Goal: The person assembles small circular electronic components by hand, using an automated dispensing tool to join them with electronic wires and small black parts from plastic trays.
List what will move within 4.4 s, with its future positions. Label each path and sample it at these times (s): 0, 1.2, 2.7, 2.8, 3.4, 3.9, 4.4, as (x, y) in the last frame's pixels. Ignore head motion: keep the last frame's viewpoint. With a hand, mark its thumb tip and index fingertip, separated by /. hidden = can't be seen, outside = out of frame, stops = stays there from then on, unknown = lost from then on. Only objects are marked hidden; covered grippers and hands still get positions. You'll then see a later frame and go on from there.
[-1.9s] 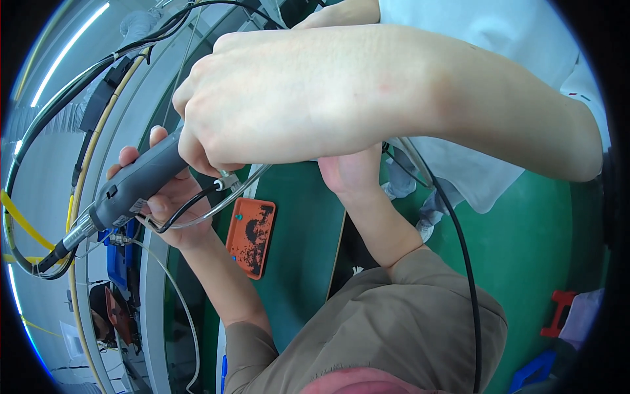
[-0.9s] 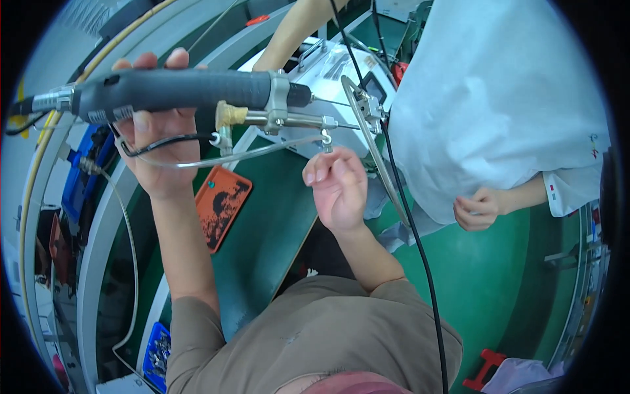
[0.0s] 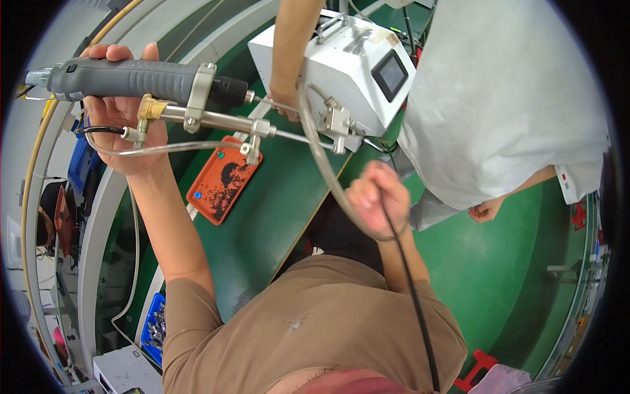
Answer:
grey electric screwdriver with feed tube: (162, 83) (152, 113) (162, 163) (159, 166) (188, 215) (179, 198) (191, 190)
small round electronic component: hidden hidden hidden hidden hidden (175, 268) (196, 248)
left hand: (77, 115)/(92, 54) (112, 136)/(119, 64) (161, 195)/(156, 133) (160, 200)/(157, 146) (187, 266)/(169, 256) (178, 266)/(172, 266) (198, 252)/(197, 250)
right hand: (384, 171)/(375, 179) (442, 164)/(432, 161) (179, 196)/(164, 131) (177, 199)/(161, 135) (165, 188)/(156, 190) (158, 165)/(147, 172) (169, 154)/(140, 169)

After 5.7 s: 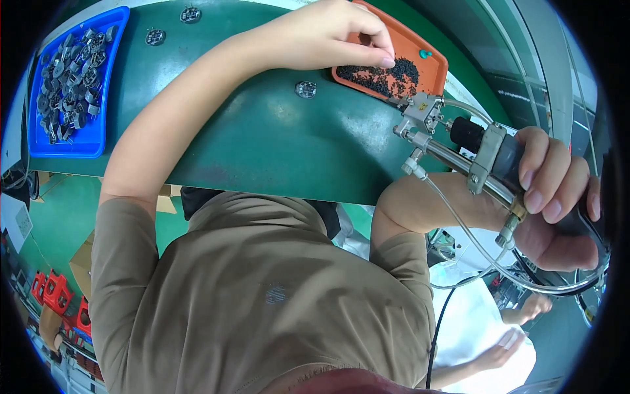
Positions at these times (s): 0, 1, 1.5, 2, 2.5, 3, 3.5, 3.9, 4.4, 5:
grey electric screwdriver with feed tube: (512, 165) (440, 102) (419, 101) (411, 100) (399, 82) (479, 148) (420, 117) (394, 108) (413, 110) (501, 167)
small round electronic component: (306, 89) (316, 98) (315, 97) (316, 98) (316, 95) (314, 95) (317, 98) (317, 97) (312, 97) hidden
left hand: (375, 62)/(387, 54) (300, 107)/(305, 98) (303, 106)/(304, 98) (303, 107)/(304, 98) (305, 104)/(306, 97) (301, 105)/(306, 96) (302, 105)/(306, 97) (303, 105)/(307, 96) (303, 109)/(304, 103) (80, 53)/(76, 49)
right hand: (573, 279)/(579, 217) (540, 216)/(526, 120) (524, 199)/(512, 118) (517, 203)/(504, 119) (516, 115)/(481, 70) (566, 257)/(575, 184) (538, 240)/(520, 149) (528, 241)/(504, 134) (448, 184)/(458, 119) (551, 270)/(575, 200)

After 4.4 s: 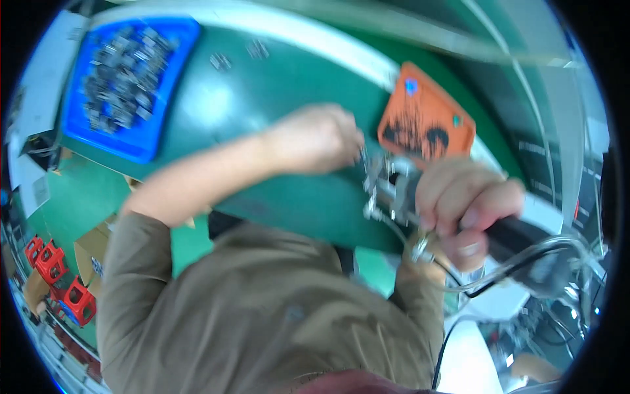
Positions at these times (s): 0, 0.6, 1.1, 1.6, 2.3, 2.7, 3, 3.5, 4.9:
grey electric screwdriver with feed tube: (453, 212) (503, 249) (502, 226) (500, 231) (506, 245) (509, 242) (497, 229) (490, 230) (448, 193)
small round electronic component: hidden hidden hidden (295, 43) (328, 110) (346, 152) (353, 153) (348, 152) (356, 156)
left hand: (351, 163)/(352, 157) (141, 50)/(137, 43) outside (277, 50)/(280, 44) (398, 176)/(404, 173) (402, 112)/(413, 105) (335, 149)/(343, 151) (331, 158)/(339, 153) (344, 160)/(345, 154)
right hand: (464, 265)/(480, 221) (529, 324)/(553, 275) (542, 318)/(561, 270) (534, 328)/(554, 283) (537, 335)/(556, 295) (543, 321)/(557, 276) (539, 310)/(549, 267) (540, 308)/(558, 256) (504, 281)/(508, 225)

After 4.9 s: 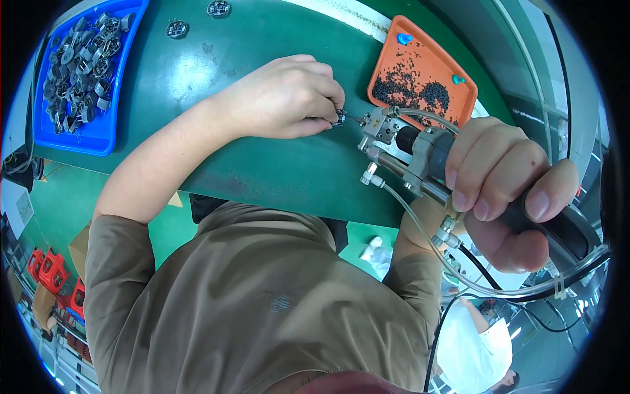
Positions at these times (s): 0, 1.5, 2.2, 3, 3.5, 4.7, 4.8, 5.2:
grey electric screwdriver with feed tube: (458, 165) (491, 192) (448, 178) (437, 170) (496, 249) (508, 239) (503, 242) (506, 247)
small round electronic component: (338, 118) (339, 117) (340, 117) (341, 117) (330, 109) outside hidden hidden
left hand: (323, 124)/(324, 117) (322, 121)/(327, 116) (323, 123)/(329, 115) (325, 122)/(331, 113) (315, 111)/(315, 104) outside outside (249, 15)/outside
right hand: (524, 282)/(538, 216) (559, 289)/(571, 237) (520, 300)/(533, 234) (513, 298)/(521, 228) (523, 327)/(542, 281) (536, 294)/(555, 240) (537, 294)/(556, 241) (536, 295)/(562, 246)

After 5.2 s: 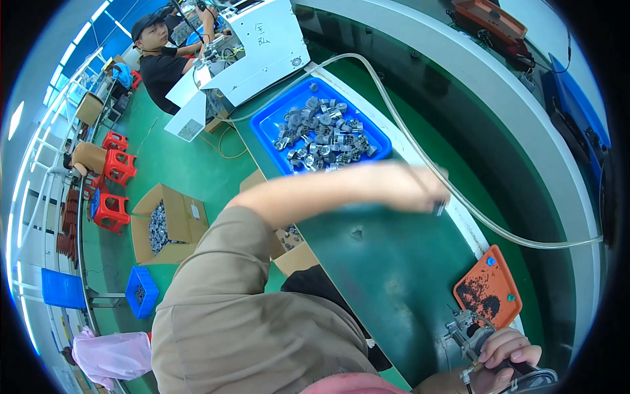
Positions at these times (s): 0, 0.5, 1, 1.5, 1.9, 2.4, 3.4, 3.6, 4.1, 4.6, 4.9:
grey electric screwdriver with feed tube: (488, 347) (497, 350) (502, 358) (492, 331) (474, 325) (472, 320) (473, 323) (488, 339) (474, 327) (463, 320) (464, 313)
small round electronic component: (439, 207) (425, 273) (428, 281) (430, 290) (429, 294) (430, 294) (427, 296) (429, 294) stops
left hand: (430, 210)/(440, 203) (416, 275)/(425, 266) (418, 293)/(428, 286) (418, 286)/(422, 284) (433, 289)/(439, 286) (423, 295)/(430, 292) (416, 295)/(421, 293) (417, 292)/(424, 290) stops
right hand: (502, 379)/(519, 350) (491, 375)/(513, 351) (493, 390)/(512, 362) (499, 393)/(508, 357) (482, 374)/(483, 349) (478, 374)/(486, 347) (504, 355)/(503, 331) (519, 382)/(521, 349) (495, 382)/(497, 346) (482, 379)/(485, 337) (483, 364)/(486, 328)

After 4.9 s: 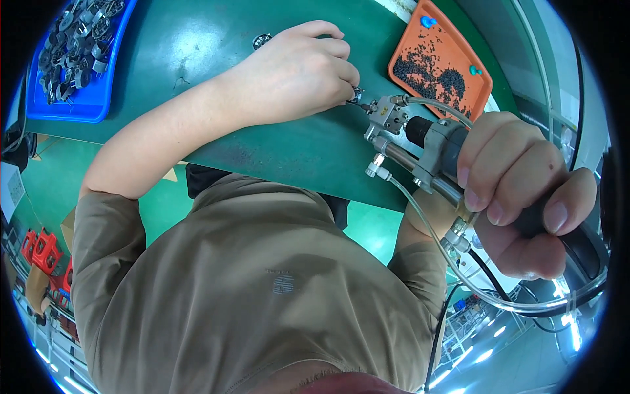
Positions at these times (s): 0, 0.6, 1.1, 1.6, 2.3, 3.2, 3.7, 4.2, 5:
grey electric screwdriver with feed tube: (465, 158) (531, 238) (526, 215) (528, 196) (504, 173) (486, 158) (483, 153) (496, 187) (481, 172)
small round electronic component: (354, 95) outside hidden hidden hidden hidden hidden hidden hidden
left hand: (335, 100)/(341, 92) (216, 11)/(210, 14) unknown
right hand: (531, 299)/(539, 228) (551, 318)/(565, 284) (545, 301)/(565, 259) (561, 306)/(587, 264) (540, 270)/(560, 226) (535, 268)/(556, 216) (534, 269)/(554, 216) (543, 280)/(563, 244) (533, 318)/(556, 262)

